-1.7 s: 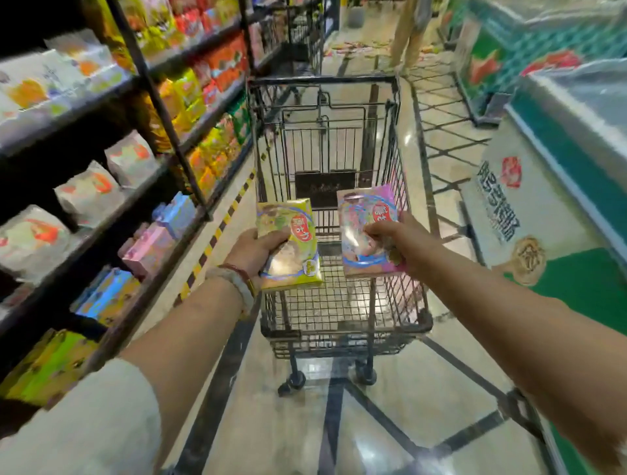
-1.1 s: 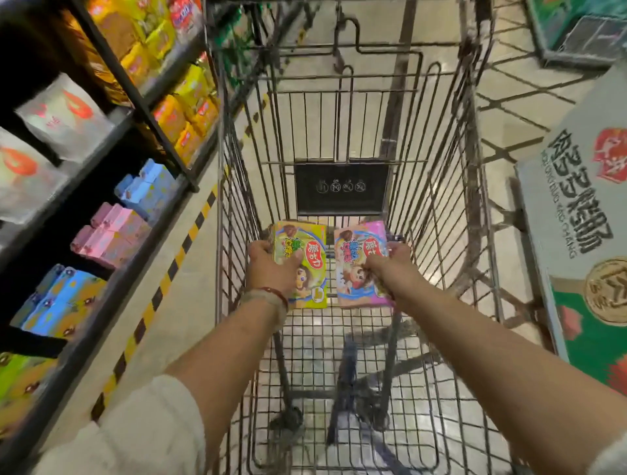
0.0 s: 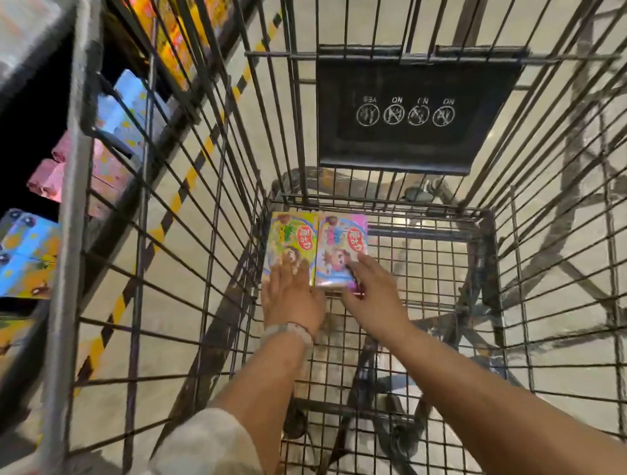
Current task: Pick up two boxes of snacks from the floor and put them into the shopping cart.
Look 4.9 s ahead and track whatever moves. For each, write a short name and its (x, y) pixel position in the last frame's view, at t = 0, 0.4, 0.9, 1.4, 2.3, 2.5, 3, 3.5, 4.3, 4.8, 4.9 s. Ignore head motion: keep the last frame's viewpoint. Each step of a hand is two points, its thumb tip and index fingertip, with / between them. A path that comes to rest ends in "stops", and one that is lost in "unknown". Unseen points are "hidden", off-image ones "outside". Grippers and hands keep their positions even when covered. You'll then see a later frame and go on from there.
small yellow chocolate snack box: (292, 245) (285, 232) (229, 341) hidden hidden hidden hidden hidden hidden hidden hidden
pink chocolate snack box: (342, 251) (335, 240) (341, 249) stops
left hand: (313, 280)/(300, 248) (305, 268)/(293, 235) (348, 178)/(343, 138) unknown
right hand: (343, 288)/(345, 257) (341, 282)/(333, 249) (403, 189)/(394, 120) unknown

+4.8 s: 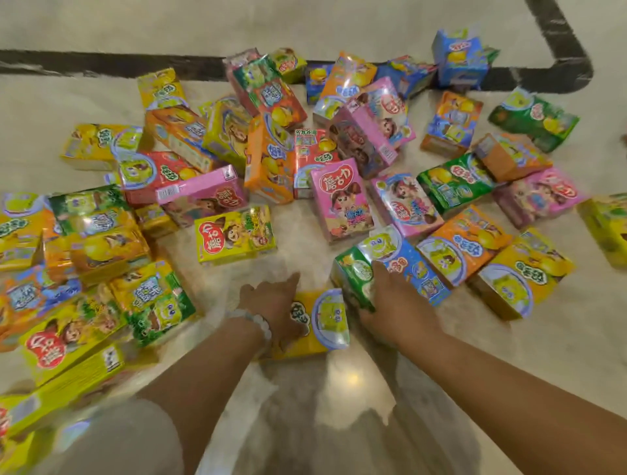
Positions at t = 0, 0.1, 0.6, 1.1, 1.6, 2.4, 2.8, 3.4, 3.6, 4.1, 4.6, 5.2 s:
yellow SpongeBob snack box: (310, 323) (302, 337) (268, 270) hidden hidden hidden hidden hidden hidden hidden hidden hidden
left hand: (306, 326)/(298, 268) (305, 335)/(294, 283) (275, 255)/(252, 252) unknown
right hand: (351, 307)/(372, 258) (350, 302)/(371, 261) (349, 261)/(363, 233) unknown

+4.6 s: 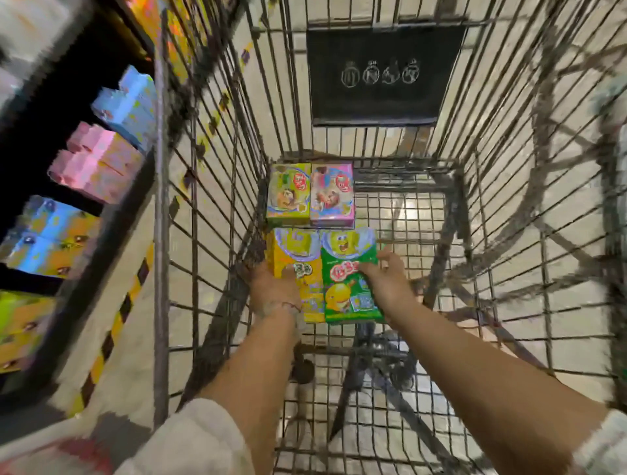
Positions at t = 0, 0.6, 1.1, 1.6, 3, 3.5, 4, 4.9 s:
yellow SpongeBob snack box: (298, 274) (287, 255) (268, 251) (268, 251) hidden hidden hidden hidden
green SpongeBob snack box: (351, 274) (337, 257) (327, 274) (327, 274) hidden hidden hidden hidden
left hand: (292, 260)/(282, 263) (306, 263)/(290, 241) (342, 222)/(329, 188) unknown
right hand: (348, 262)/(369, 257) (354, 256)/(367, 243) (372, 221)/(374, 202) unknown

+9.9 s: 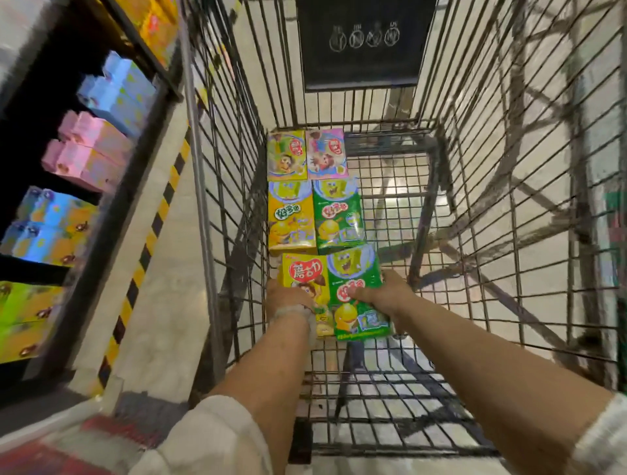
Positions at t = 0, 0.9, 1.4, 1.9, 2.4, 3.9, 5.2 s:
tall yellow chocolate snack box: (307, 292) (293, 293) (289, 291) hidden hidden hidden hidden
green SpongeBob snack box: (358, 292) (346, 294) (345, 296) hidden hidden hidden hidden
left hand: (289, 288)/(274, 283) (324, 300)/(310, 276) (328, 277)/(319, 258) outside unknown
right hand: (339, 288)/(361, 279) (341, 292)/(358, 272) (358, 278)/(374, 257) outside unknown

